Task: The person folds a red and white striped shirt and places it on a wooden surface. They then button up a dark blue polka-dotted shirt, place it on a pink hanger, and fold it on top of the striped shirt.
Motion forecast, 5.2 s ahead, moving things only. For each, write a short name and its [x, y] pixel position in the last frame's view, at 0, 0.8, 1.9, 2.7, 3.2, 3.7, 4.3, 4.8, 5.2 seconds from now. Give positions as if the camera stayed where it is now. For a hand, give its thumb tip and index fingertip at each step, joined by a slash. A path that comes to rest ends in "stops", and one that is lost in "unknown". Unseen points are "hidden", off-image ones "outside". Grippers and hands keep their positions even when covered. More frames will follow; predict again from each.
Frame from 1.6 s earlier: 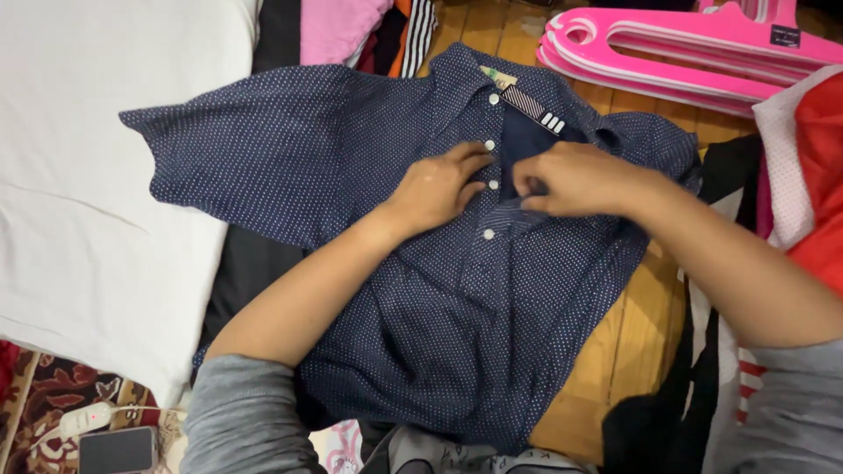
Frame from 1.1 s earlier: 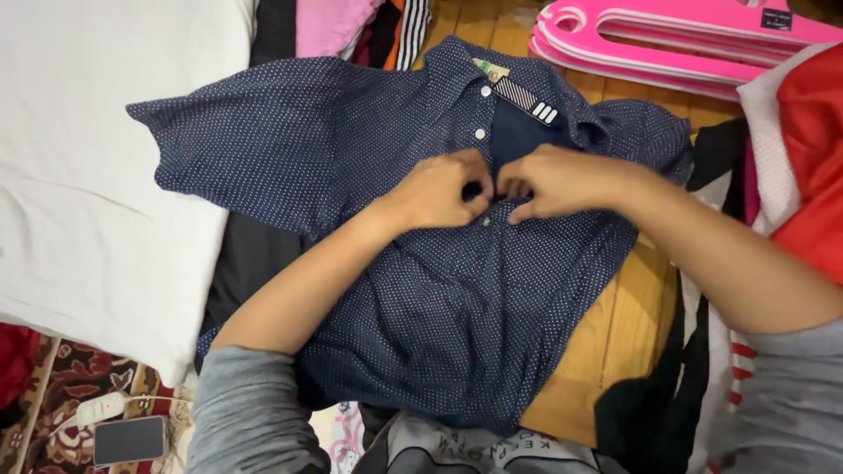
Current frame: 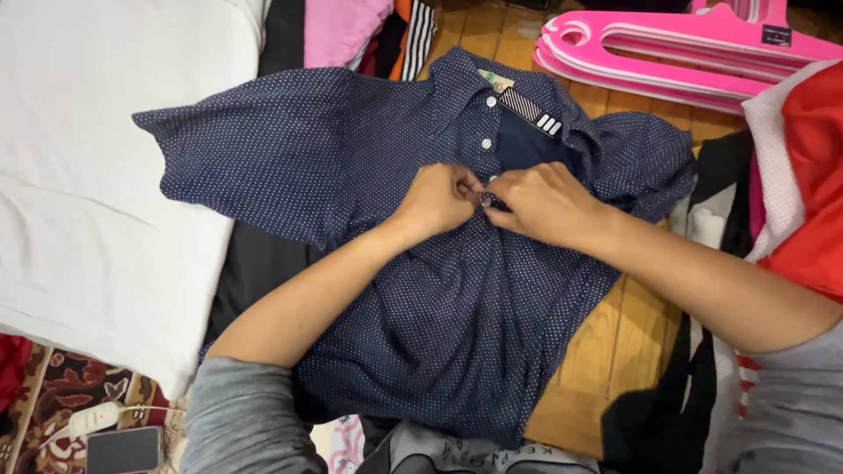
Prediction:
pink plastic hanger: [724, 37] [724, 37] [724, 37] [724, 37] [724, 37] [702, 55] [622, 67] [636, 66] [602, 57]
left hand: [475, 195]/[478, 194] [489, 212]/[492, 211] [369, 126]/[369, 104] [465, 210]/[447, 113] [470, 145]/[461, 104] [451, 87]/[456, 87] [427, 73]/[438, 89] [394, 80]/[387, 90] [431, 42]/[423, 43]
right hand: [487, 212]/[497, 198] [501, 224]/[509, 211] [577, 162]/[581, 158] [582, 252]/[527, 166] [644, 82]/[652, 71] [608, 102]/[612, 106] [604, 95]/[648, 35] [675, 82]/[662, 24] [617, 76]/[624, 9]

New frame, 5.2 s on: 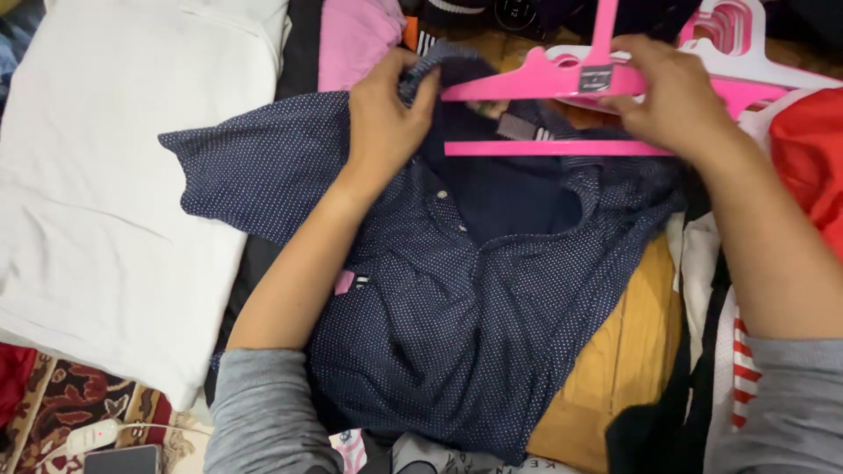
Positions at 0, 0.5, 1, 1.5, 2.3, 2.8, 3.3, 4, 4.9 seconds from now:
dark blue polka-dotted shirt: [448, 266] [446, 263] [448, 265] [437, 255] [440, 255] [410, 251] [425, 245] [430, 262] [430, 269]
pink plastic hanger: [593, 87] [599, 74] [596, 72] [633, 43] [567, 94] [498, 64] [482, 100] [489, 39] [446, 44]
left hand: [432, 74]/[425, 74] [462, 84]/[435, 104] [425, 48]/[425, 51] [413, 18]/[385, 17] [451, 91]/[433, 51] [348, 73]/[347, 71] [339, 87]/[333, 68] [435, 115]/[404, 96] [382, 128]/[353, 101]
right hand: [607, 103]/[611, 44] [611, 91]/[624, 39] [614, 89]/[622, 38] [640, 60]/[679, 5] [560, 110]/[576, 78] [481, 184]/[497, 143] [624, 85]/[619, 67] [478, 224]/[468, 169] [508, 206]/[518, 181]

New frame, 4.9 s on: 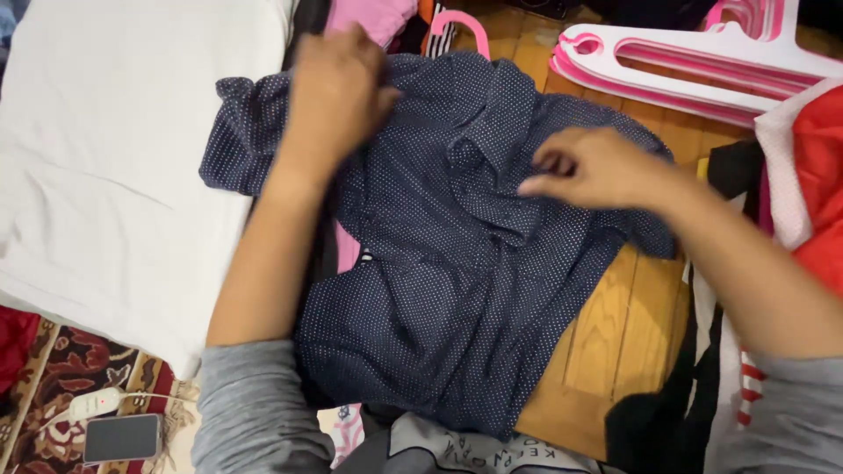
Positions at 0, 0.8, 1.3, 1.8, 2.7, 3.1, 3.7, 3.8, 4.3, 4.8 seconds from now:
left hand: [398, 103]/[370, 72] [454, 98]/[449, 100] [434, 180]/[430, 186] [460, 205]/[462, 197] [459, 199]/[462, 201] [469, 192]/[472, 192] [477, 190]/[479, 183] [481, 199]/[478, 185] [480, 188]/[478, 178] [477, 189]/[478, 172]
right hand: [525, 189]/[535, 163] [552, 123]/[548, 106] [493, 188]/[482, 181] [477, 209]/[472, 203] [480, 200]/[477, 199] [479, 193]/[479, 194] [482, 189]/[485, 187] [484, 188]/[493, 184] [487, 192]/[489, 184] [492, 188]/[493, 182]

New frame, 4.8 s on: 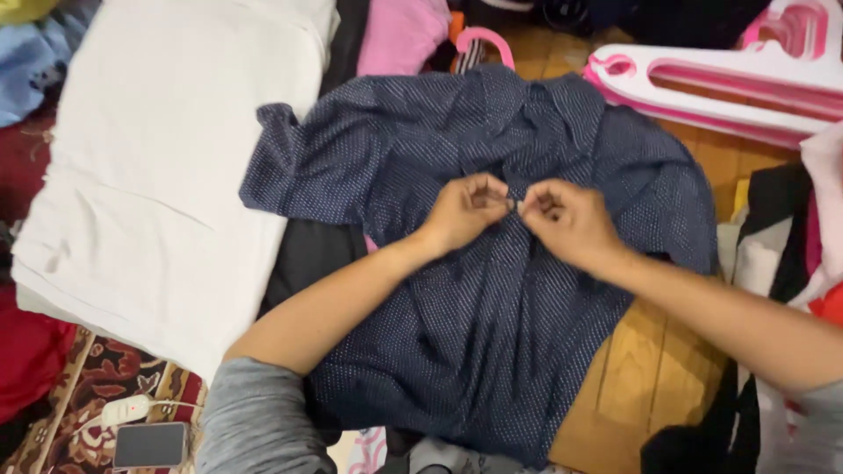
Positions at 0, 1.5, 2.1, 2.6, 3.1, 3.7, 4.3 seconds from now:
left hand: [508, 212]/[509, 195] [516, 186]/[509, 181] [519, 190]/[520, 187] [517, 184]/[523, 183] [529, 190]/[520, 181] [521, 186]/[522, 172] [510, 152]/[513, 145]
right hand: [524, 211]/[526, 206] [531, 195]/[536, 186] [530, 195]/[539, 180] [535, 183]/[530, 179] [534, 189]/[535, 186] [540, 189]/[536, 189] [532, 168]/[544, 143]

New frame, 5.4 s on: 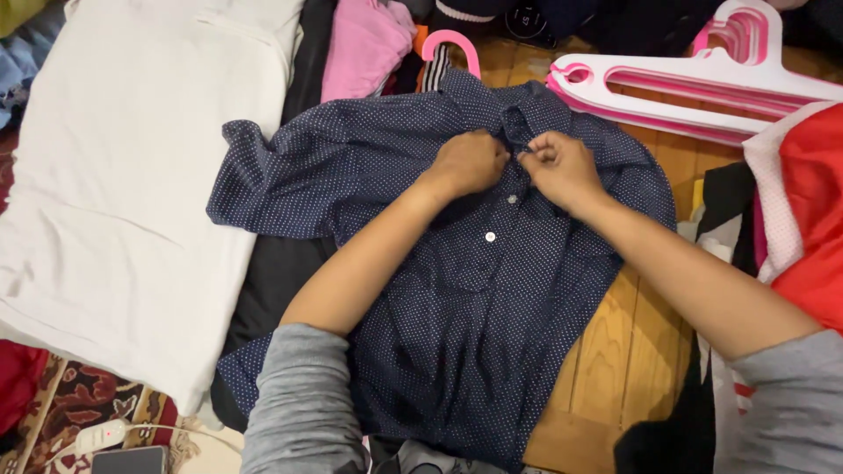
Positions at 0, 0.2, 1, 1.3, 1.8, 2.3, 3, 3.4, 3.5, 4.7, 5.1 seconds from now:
left hand: [505, 155]/[500, 161] [505, 168]/[505, 171] [522, 150]/[526, 130] [523, 142]/[531, 131] [522, 141]/[528, 131] [512, 139]/[517, 132] [515, 144]/[513, 133] [517, 142]/[512, 115] [518, 146]/[516, 116] [495, 135]/[503, 105] [505, 136]/[507, 116]
right hand: [522, 158]/[526, 150] [521, 163]/[524, 157] [533, 138]/[539, 137] [536, 138]/[538, 133] [532, 143]/[534, 136] [528, 149]/[529, 140] [524, 154]/[529, 146] [534, 145]/[531, 142] [536, 146]/[533, 144] [527, 148]/[522, 141] [534, 133]/[527, 121]

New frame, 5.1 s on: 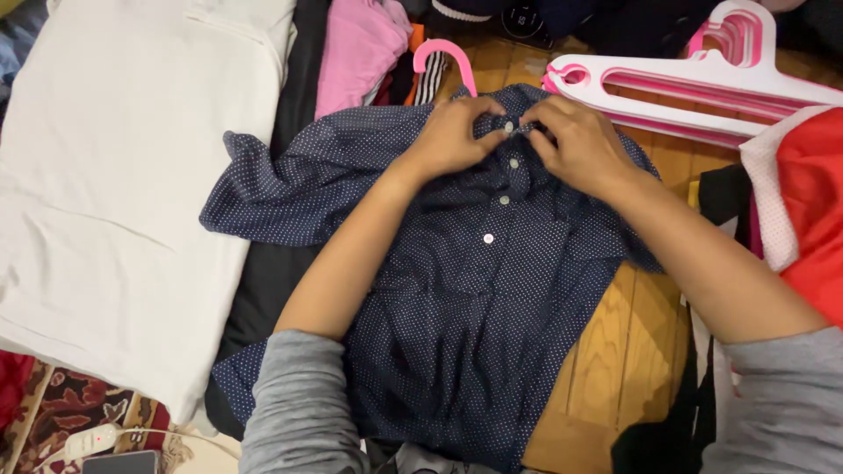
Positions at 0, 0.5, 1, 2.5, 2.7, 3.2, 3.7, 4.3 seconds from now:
dark blue polka-dotted shirt: [465, 266] [463, 267] [464, 267] [462, 264] [461, 265] [463, 264] [467, 248] [471, 245]
pink plastic hanger: [458, 54] [458, 54] [458, 54] [458, 54] [458, 54] [458, 54] [527, 86] [546, 78]
left hand: [505, 138]/[506, 118] [517, 119]/[523, 98] [518, 122]/[523, 104] [516, 152]/[525, 112] [516, 158]/[530, 123] [461, 131]/[428, 118] [432, 50]/[431, 33] [385, 31]/[390, 28]
right hand: [534, 135]/[527, 122] [524, 132]/[517, 125] [524, 130]/[521, 119] [529, 132]/[522, 124] [528, 142]/[524, 126] [541, 149]/[538, 131] [587, 104]/[573, 93] [586, 104]/[597, 93]

